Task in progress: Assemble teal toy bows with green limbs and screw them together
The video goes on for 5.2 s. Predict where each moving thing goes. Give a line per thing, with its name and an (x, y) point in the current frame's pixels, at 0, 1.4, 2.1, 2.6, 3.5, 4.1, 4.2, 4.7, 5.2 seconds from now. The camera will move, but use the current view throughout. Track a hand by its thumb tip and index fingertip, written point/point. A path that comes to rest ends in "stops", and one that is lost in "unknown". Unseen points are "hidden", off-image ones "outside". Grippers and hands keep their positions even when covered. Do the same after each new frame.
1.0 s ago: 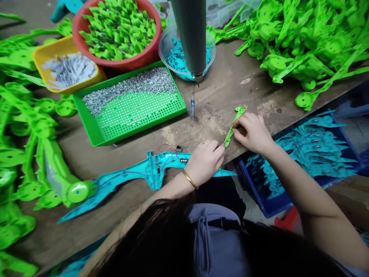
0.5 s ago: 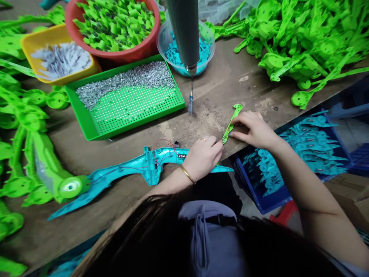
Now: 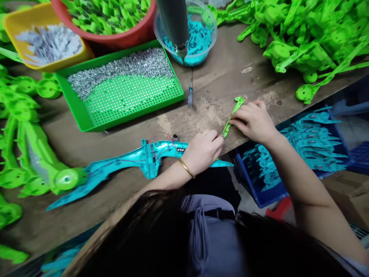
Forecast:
green limb base half: (230, 121) (230, 121) (230, 120) (228, 125) (228, 125) (228, 124) (228, 125) (229, 123) (227, 129)
left hand: (223, 144)/(220, 142) (223, 144)/(220, 143) (223, 144)/(220, 143) (215, 145)/(218, 139) (210, 148)/(210, 146) (199, 152)/(202, 148) (192, 154)/(197, 150) (190, 155)/(194, 154) (177, 155)/(186, 155)
right hand: (230, 122)/(232, 122) (231, 123)/(232, 118) (233, 126)/(230, 126) (234, 135)/(227, 129) (222, 145)/(220, 142) (216, 144)/(219, 144) (216, 144)/(219, 144) (211, 148)/(208, 146) (194, 160)/(195, 155)

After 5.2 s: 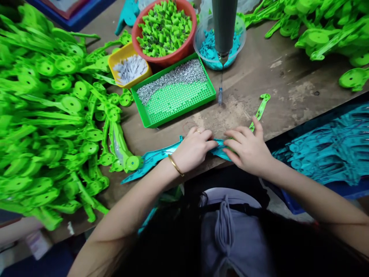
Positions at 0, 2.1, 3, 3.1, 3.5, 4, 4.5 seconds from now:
green limb base half: (255, 122) (248, 129) stops
translucent limb insert: hidden outside (263, 126) (259, 128) (253, 128) stops
left hand: (210, 145)/(216, 146) (220, 153)/(215, 144) (250, 167)/(235, 142) (250, 166)/(235, 142) (250, 165)/(235, 143) (249, 166)/(237, 142) (247, 164)/(245, 145)

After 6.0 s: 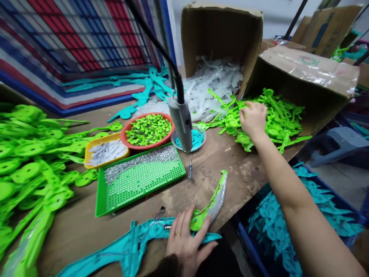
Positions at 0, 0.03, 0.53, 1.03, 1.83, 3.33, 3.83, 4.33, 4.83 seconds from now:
green limb cover half: hidden hidden hidden hidden (227, 102) (216, 213) (217, 200) (211, 198) (214, 195)
green limb half with round hub: (243, 108) (244, 106) (254, 92) (287, 106) hidden hidden hidden hidden hidden
left hand: (214, 235)/(209, 215) (215, 235)/(209, 216) (215, 236)/(210, 215) (214, 236)/(210, 215) (215, 238)/(209, 215) (203, 238)/(203, 226) (177, 252)/(181, 243) (188, 257)/(192, 247) (215, 246)/(208, 220)
right hand: (238, 114)/(237, 114) (238, 113)/(238, 112) (257, 95)/(255, 99) (284, 90)/(288, 87) (225, 112)/(230, 110) (205, 247)/(200, 214) (209, 230)/(202, 203) (201, 236)/(197, 209) (208, 232)/(199, 199)

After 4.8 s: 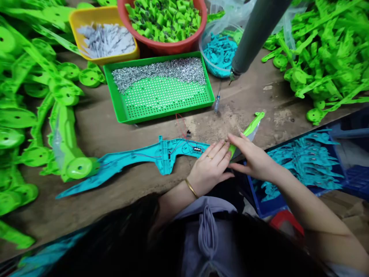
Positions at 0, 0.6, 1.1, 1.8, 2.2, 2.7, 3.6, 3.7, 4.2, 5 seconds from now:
teal toy bow body: (164, 154) (164, 154) (164, 154) (162, 149) (162, 149) (159, 151) (159, 148) (158, 147) (158, 140) (176, 152)
green limb base half: (249, 134) (251, 134) (256, 127) (261, 130) (258, 126) (255, 128) (267, 133) (267, 133) (260, 122) (249, 134)
translucent limb insert: (253, 135) (254, 138) (257, 131) (266, 130) hidden hidden hidden hidden (266, 124) (254, 136)
green limb cover half: (246, 132) (241, 137) (251, 126) (257, 130) (256, 127) (254, 129) (268, 132) (268, 133) (256, 120) (247, 132)
left hand: (234, 172)/(233, 153) (226, 165)/(230, 156) (249, 137)/(244, 132) (258, 142)/(257, 135) (256, 137)/(254, 134) (246, 145)/(240, 146) (231, 148)/(229, 144) (230, 147)/(229, 144) (241, 146)/(229, 142) (239, 165)/(240, 157)
right hand: (232, 161)/(231, 132) (253, 125)/(259, 109) (254, 123)/(260, 113) (274, 112)/(269, 117) (257, 129)/(253, 124) (249, 134)/(249, 130) (234, 150)/(238, 138) (234, 148)/(238, 138) (229, 156)/(234, 139) (263, 103)/(261, 105)

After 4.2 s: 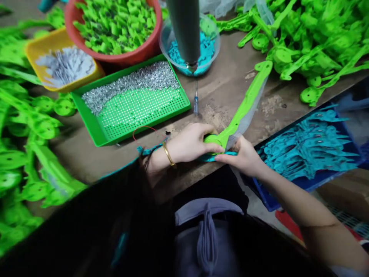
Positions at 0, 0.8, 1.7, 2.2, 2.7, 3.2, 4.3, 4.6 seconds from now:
teal toy bow body: (141, 155) (159, 166) (155, 163) (154, 164) (155, 163) (158, 162) (163, 159) (165, 159)
green limb base half: (240, 119) (234, 133) (224, 136) stops
translucent limb insert: (247, 121) (240, 135) (226, 142) stops
green limb cover half: (238, 116) (232, 131) (223, 134) stops
left hand: (224, 149)/(212, 146) (224, 170)/(225, 161) (157, 163)/(125, 146) (166, 183)/(168, 169) (162, 173)/(171, 167) (160, 171)/(169, 165) (163, 162)/(168, 161) (162, 158)/(167, 155)
right hand: (213, 161)/(220, 140) (246, 94)/(245, 97) (167, 148)/(156, 147) (165, 150)/(156, 149) (163, 156)/(160, 157) (160, 159)/(166, 157) (170, 154)/(172, 150) (176, 163)/(179, 155)

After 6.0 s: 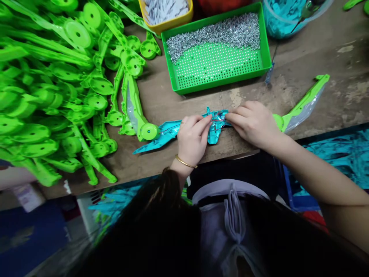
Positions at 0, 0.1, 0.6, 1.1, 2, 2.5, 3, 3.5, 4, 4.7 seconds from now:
left hand: (211, 123)/(214, 118) (215, 120)/(217, 115) (224, 118)/(225, 120) (224, 123)/(223, 124) (228, 117)/(229, 119) stops
right hand: (230, 121)/(225, 120) (230, 121)/(225, 120) (230, 126)/(225, 116) (231, 122)/(228, 119) (236, 122)/(234, 116) (238, 121)/(235, 121) (238, 121)/(235, 116) (247, 122)/(247, 121) (242, 114)/(234, 117) (241, 116)/(241, 118)

